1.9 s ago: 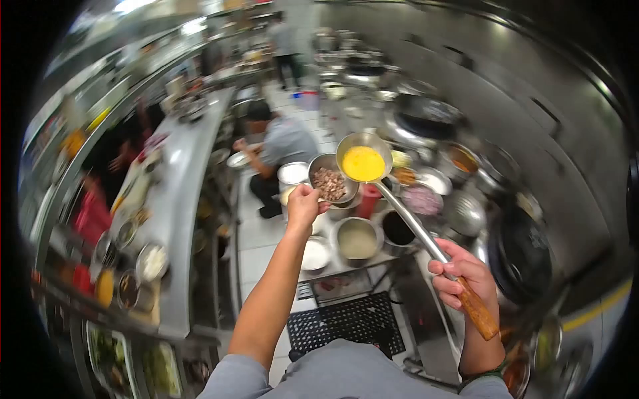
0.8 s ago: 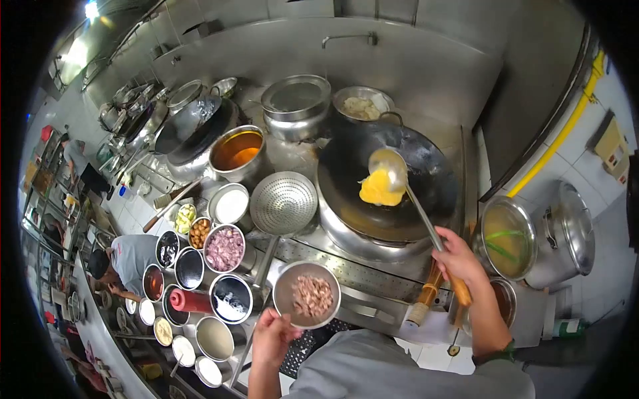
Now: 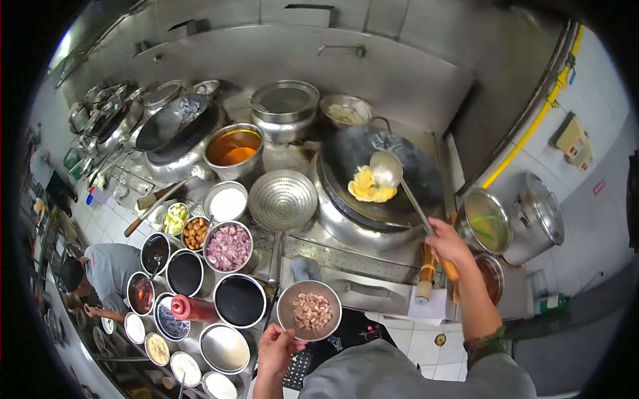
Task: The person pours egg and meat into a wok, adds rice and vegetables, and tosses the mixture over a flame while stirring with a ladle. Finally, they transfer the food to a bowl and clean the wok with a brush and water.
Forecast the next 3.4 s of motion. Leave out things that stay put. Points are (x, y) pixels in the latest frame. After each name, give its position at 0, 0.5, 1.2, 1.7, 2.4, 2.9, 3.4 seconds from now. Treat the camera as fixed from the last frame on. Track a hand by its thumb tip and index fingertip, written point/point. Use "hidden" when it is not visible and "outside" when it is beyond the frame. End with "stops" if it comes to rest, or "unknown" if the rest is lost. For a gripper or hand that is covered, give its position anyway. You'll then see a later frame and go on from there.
small steel bowl for diced meat: (310, 310) (317, 294) (312, 309) (301, 311) (293, 305) (294, 309) (305, 281)
left hand: (290, 331)/(286, 333) (296, 315)/(290, 317) (290, 329)/(286, 333) (283, 332)/(279, 336) (279, 325)/(275, 330) (278, 330)/(275, 335) (287, 306)/(282, 311)
right hand: (427, 241)/(427, 221) (417, 238)/(418, 217) (423, 237)/(423, 218) (432, 249)/(429, 226) (425, 243)/(426, 221) (423, 245)/(420, 224) (442, 242)/(440, 222)

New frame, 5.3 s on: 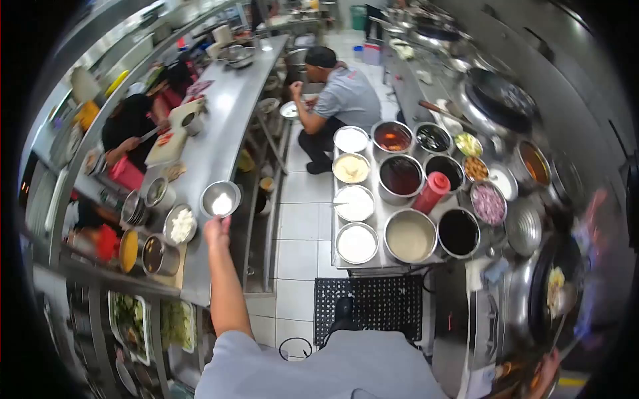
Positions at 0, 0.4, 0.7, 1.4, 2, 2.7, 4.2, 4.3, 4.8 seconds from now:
steel ladle with wooden handle: (559, 329) (561, 336) (568, 342) (582, 337) (583, 338) (580, 330) (572, 328) (571, 334) (588, 355)
small steel bowl for diced meat: (220, 199) (201, 179) stops
steel bowl for rice: (181, 225) (181, 225) (181, 225) (181, 225) (181, 225) (181, 225) (353, 195) (458, 214) (587, 273)
left hand: (218, 214)/(218, 214) (223, 180)/(229, 174) (491, 300)/(502, 283) (545, 337)/(545, 333) (540, 335)/(541, 331) (552, 305)/(561, 287) (329, 225)/(329, 220) (432, 237)/(431, 232) (579, 268)/(577, 266)
right hand: (545, 358)/(552, 345) (544, 368)/(555, 359) (549, 374)/(559, 359) (558, 373)/(569, 358) (558, 382)/(569, 365) (495, 344)/(498, 331) (553, 354)/(565, 348) (551, 368)/(565, 363) (552, 391)/(557, 384)

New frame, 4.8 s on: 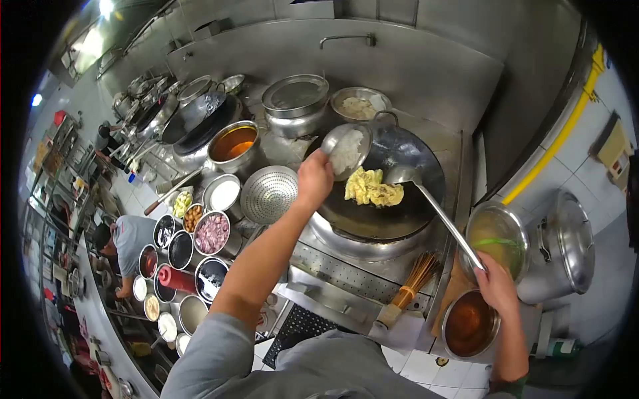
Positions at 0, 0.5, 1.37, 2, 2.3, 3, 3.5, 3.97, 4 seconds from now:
steel ladle with wooden handle: (446, 221) (432, 210) (357, 160) (369, 139) (397, 145) (360, 143) (382, 127) (380, 140) (375, 138)
steel bowl for rice: (345, 151) (369, 143) outside hidden hidden hidden hidden hidden hidden
large black wok: (377, 183) (377, 183) (377, 183) (377, 183) (366, 199) (365, 201) (371, 179) (364, 195) (368, 186)
left hand: (327, 163)/(323, 164) (343, 160)/(345, 155) outside (341, 259)/(336, 234) (358, 251)/(347, 249) (330, 282)/(320, 279) (344, 237)/(337, 229) (347, 246)/(336, 244) (344, 250)/(334, 248)
right hand: (479, 268)/(480, 252) (466, 278)/(465, 265) (416, 60)/(413, 88) (399, 69)/(404, 86) (424, 69)/(427, 82) (416, 73)/(423, 95) (416, 75)/(422, 93) (414, 69)/(421, 80) (414, 71)/(419, 83)

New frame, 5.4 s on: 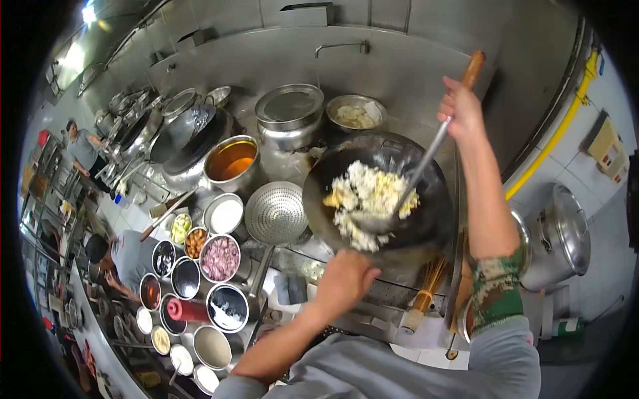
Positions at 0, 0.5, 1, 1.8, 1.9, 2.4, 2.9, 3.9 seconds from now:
steel ladle with wooden handle: (430, 153) (428, 162) (446, 156) (416, 138) (421, 147) (439, 146) (428, 160) (426, 146)
large black wok: (377, 206) (374, 217) (380, 193) (380, 194) (380, 194) (380, 194) (385, 199) (380, 193)
left hand: (377, 271)/(368, 265) (367, 280)/(359, 277) (369, 258)/(362, 254) (345, 308)/(350, 307) (345, 308)/(351, 308) (351, 331)/(348, 325) (374, 272)/(367, 269) (380, 258)/(374, 249)
right hand: (442, 81)/(448, 92) (442, 88)/(447, 105) (468, 94)/(473, 120) (423, 80)/(435, 97) (428, 87)/(438, 104) (451, 89)/(459, 106) (443, 92)/(451, 107) (435, 90)/(442, 108)

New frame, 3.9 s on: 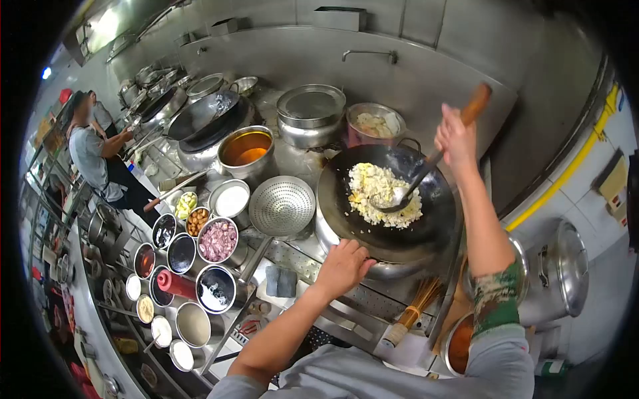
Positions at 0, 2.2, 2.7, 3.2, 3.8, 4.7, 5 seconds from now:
steel ladle with wooden handle: (433, 160) hidden hidden hidden (416, 171) (449, 167) hidden
steel bowl for green vegetables: hidden hidden outside outside (104, 333) (315, 164) (126, 276)

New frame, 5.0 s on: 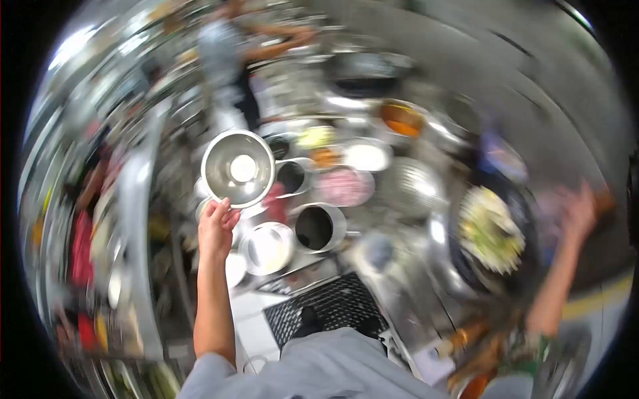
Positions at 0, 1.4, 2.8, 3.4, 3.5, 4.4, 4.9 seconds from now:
steel ladle with wooden handle: hidden (555, 237) (559, 211) (552, 224) (554, 218) (560, 213) (559, 265)
large black wok: (494, 229) (484, 246) (494, 233) stops
red squeeze bottle: (275, 204) (275, 204) (275, 204) (271, 202) (271, 201) (386, 192) (464, 205)
left hand: (225, 199)/(223, 204) (490, 286)/(485, 278) (276, 204)/(244, 192) (282, 199)/(260, 191) (281, 198)/(261, 190) (408, 210)/(405, 157) (487, 231)/(491, 209)
right hand: (571, 195)/(578, 182) (590, 193)/(590, 210) (588, 175)/(585, 194) (577, 180)/(576, 195) (582, 185)/(579, 200) (585, 183)/(582, 196) (588, 245)/(578, 265)

